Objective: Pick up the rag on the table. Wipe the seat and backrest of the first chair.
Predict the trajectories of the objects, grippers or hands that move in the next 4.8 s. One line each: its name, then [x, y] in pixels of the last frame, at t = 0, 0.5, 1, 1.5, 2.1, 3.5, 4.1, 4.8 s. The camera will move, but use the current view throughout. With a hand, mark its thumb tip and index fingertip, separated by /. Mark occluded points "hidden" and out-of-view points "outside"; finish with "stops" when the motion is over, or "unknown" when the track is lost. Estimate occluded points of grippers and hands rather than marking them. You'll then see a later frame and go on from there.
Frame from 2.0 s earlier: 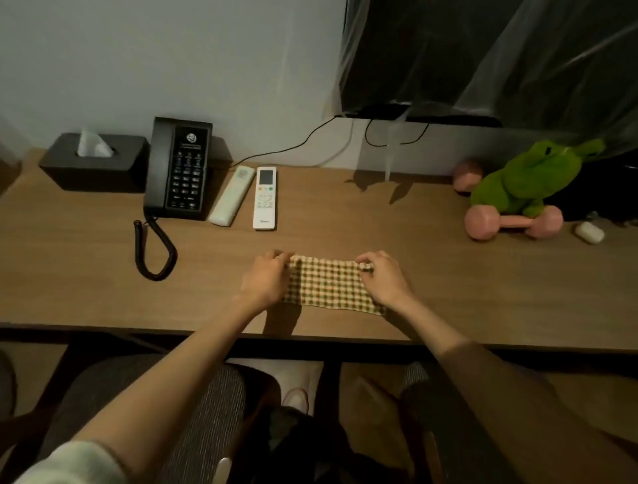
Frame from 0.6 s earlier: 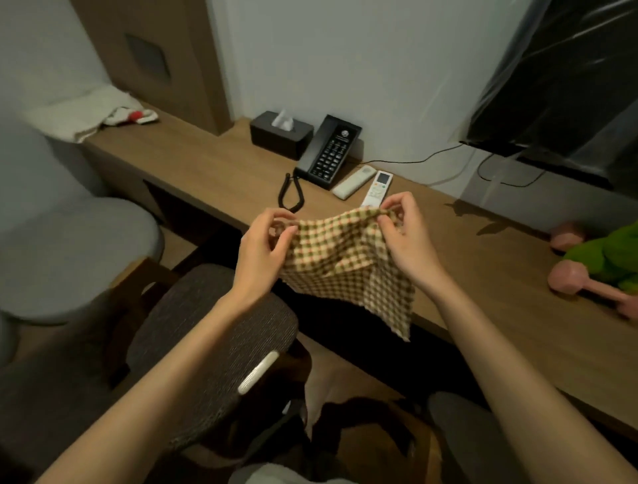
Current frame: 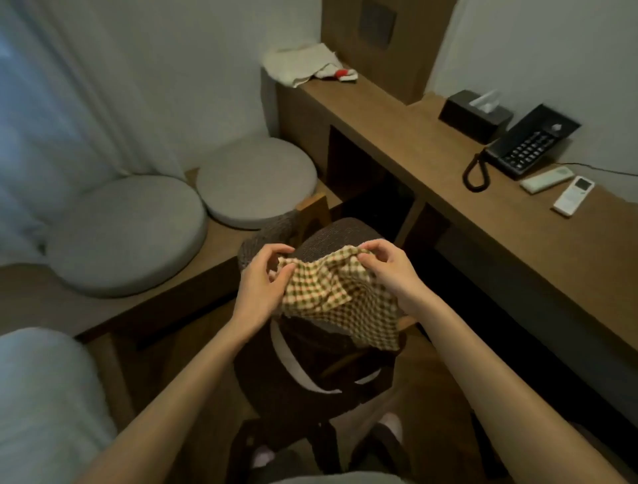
yellow checkered rag: [339, 293] [257, 286] [261, 288] [258, 292] [152, 333] [196, 286] [285, 270] [338, 273]
wooden armchair with woven upholstery: [334, 254] [334, 254] [331, 266] [332, 271] [267, 297] [293, 312] stops
left hand: [294, 264]/[295, 249] [224, 248]/[225, 241] [261, 257]/[245, 241] [255, 263]/[249, 238] [151, 294]/[149, 267] [165, 268]/[162, 272] [256, 273]/[254, 277] [321, 293]/[325, 298]
right hand: [359, 251]/[354, 250] [295, 259]/[291, 253] [248, 298]/[264, 263] [252, 300]/[260, 265] [141, 341]/[154, 299] [234, 255]/[237, 253] [298, 238]/[295, 237] [320, 243]/[323, 240]

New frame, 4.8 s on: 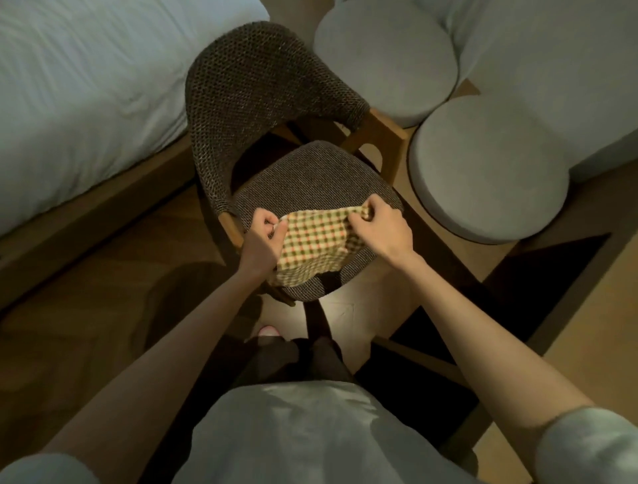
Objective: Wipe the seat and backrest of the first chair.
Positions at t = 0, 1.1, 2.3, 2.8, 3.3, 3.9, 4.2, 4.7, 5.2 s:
yellow checkered rag: [315, 242] [315, 231] [328, 220] [331, 219] [309, 220] [326, 181] [319, 159] [324, 152] [328, 179]
left hand: [283, 222]/[277, 226] [287, 204]/[278, 193] [297, 201]/[299, 196] [309, 217]/[304, 203] [291, 219]/[288, 201] [303, 192]/[300, 178] [303, 188]/[298, 173] [303, 188]/[296, 174] [310, 190]/[304, 176]
right hand: [351, 211]/[360, 217] [322, 200]/[327, 191] [353, 199]/[354, 196] [353, 207]/[366, 206] [308, 230]/[308, 211] [328, 189]/[334, 171] [327, 160]/[323, 151] [333, 154]/[332, 148] [332, 188]/[329, 176]

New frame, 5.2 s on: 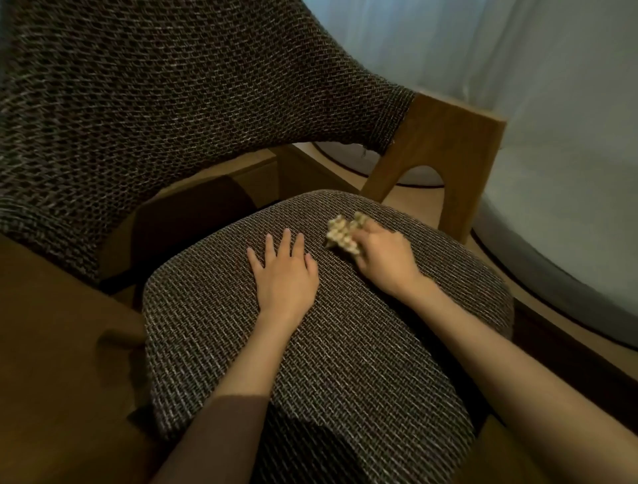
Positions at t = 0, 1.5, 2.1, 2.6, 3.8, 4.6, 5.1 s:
yellow checkered rag: [345, 233] [421, 326] [492, 263] [427, 415] [285, 200] [292, 225] [221, 234]
left hand: [310, 251]/[299, 229] [355, 304]/[350, 270] [357, 305]/[352, 271] [356, 306]/[352, 273] [289, 266]/[277, 243] [242, 267]/[229, 247] [224, 262]/[202, 244]
right hand: [353, 249]/[346, 229] [430, 344]/[425, 325] [504, 273]/[493, 271] [432, 437]/[434, 404] [296, 203]/[286, 192] [302, 226]/[285, 215] [231, 237]/[215, 229]

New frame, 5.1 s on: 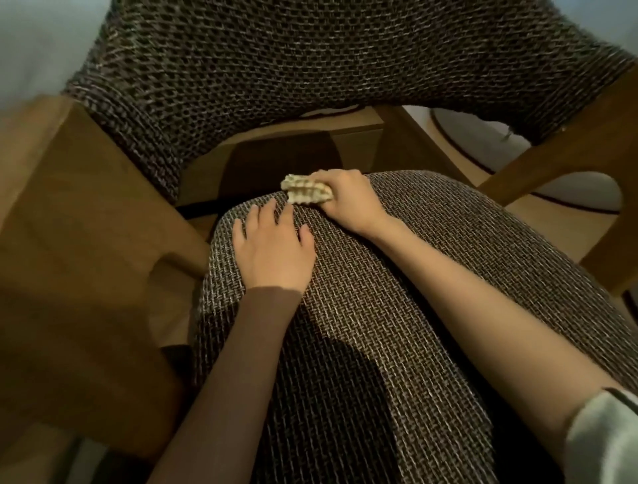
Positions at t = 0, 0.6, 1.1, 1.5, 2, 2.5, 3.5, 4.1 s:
yellow checkered rag: [306, 190] [324, 215] [405, 227] [386, 262] [357, 289] [368, 354] outside [310, 384]
left hand: [301, 220]/[285, 194] [301, 231]/[293, 202] [332, 273]/[323, 236] [326, 303]/[318, 260] [315, 333]/[316, 285] [338, 365]/[336, 308] [375, 413]/[374, 342] [204, 439]/[239, 371]
right hand: [316, 195]/[302, 182] [333, 226]/[325, 202] [399, 239]/[409, 229] [392, 280]/[390, 255] [365, 309]/[365, 280] [376, 384]/[377, 344] outside [322, 396]/[318, 364]

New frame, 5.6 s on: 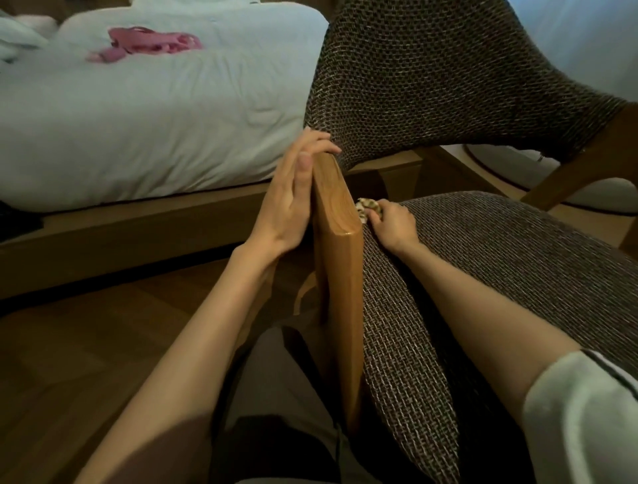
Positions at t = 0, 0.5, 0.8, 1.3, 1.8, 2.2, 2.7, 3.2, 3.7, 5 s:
yellow checkered rag: [367, 210] [380, 306] [385, 299] [393, 354] [484, 408] [466, 438] [484, 433] [404, 318] [395, 231] [391, 32]
right hand: [369, 209]/[373, 211] [380, 320]/[371, 314] [392, 301]/[382, 292] [389, 370]/[376, 356] [470, 431]/[472, 398] [466, 450]/[466, 429] [478, 446]/[475, 423] [407, 328]/[406, 310] [398, 237]/[398, 229] [400, 61]/[393, 28]

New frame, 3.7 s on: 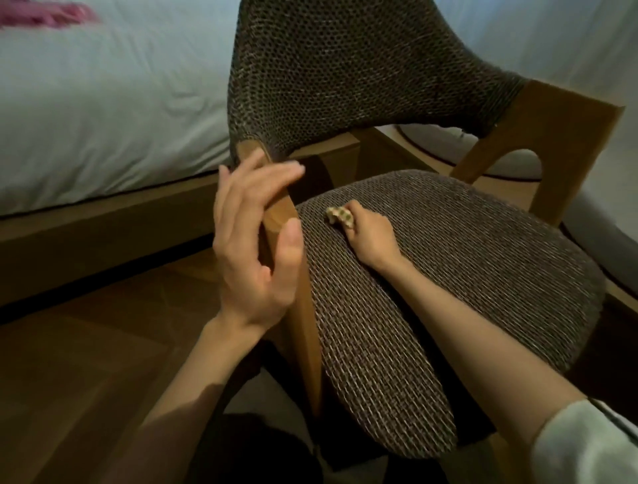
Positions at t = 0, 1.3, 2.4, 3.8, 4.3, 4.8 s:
yellow checkered rag: [340, 217] [312, 8] [291, 93] [276, 116] [304, 166] outside
left hand: [290, 208]/[299, 167] [266, 31]/outside [252, 30]/outside [243, 39]/[238, 11] [244, 33]/[243, 2] [264, 18]/outside
right hand: [344, 223]/[343, 215] [325, 40]/[314, 4] [293, 102]/[280, 80] [275, 110]/[265, 103] [298, 145]/[284, 133] outside

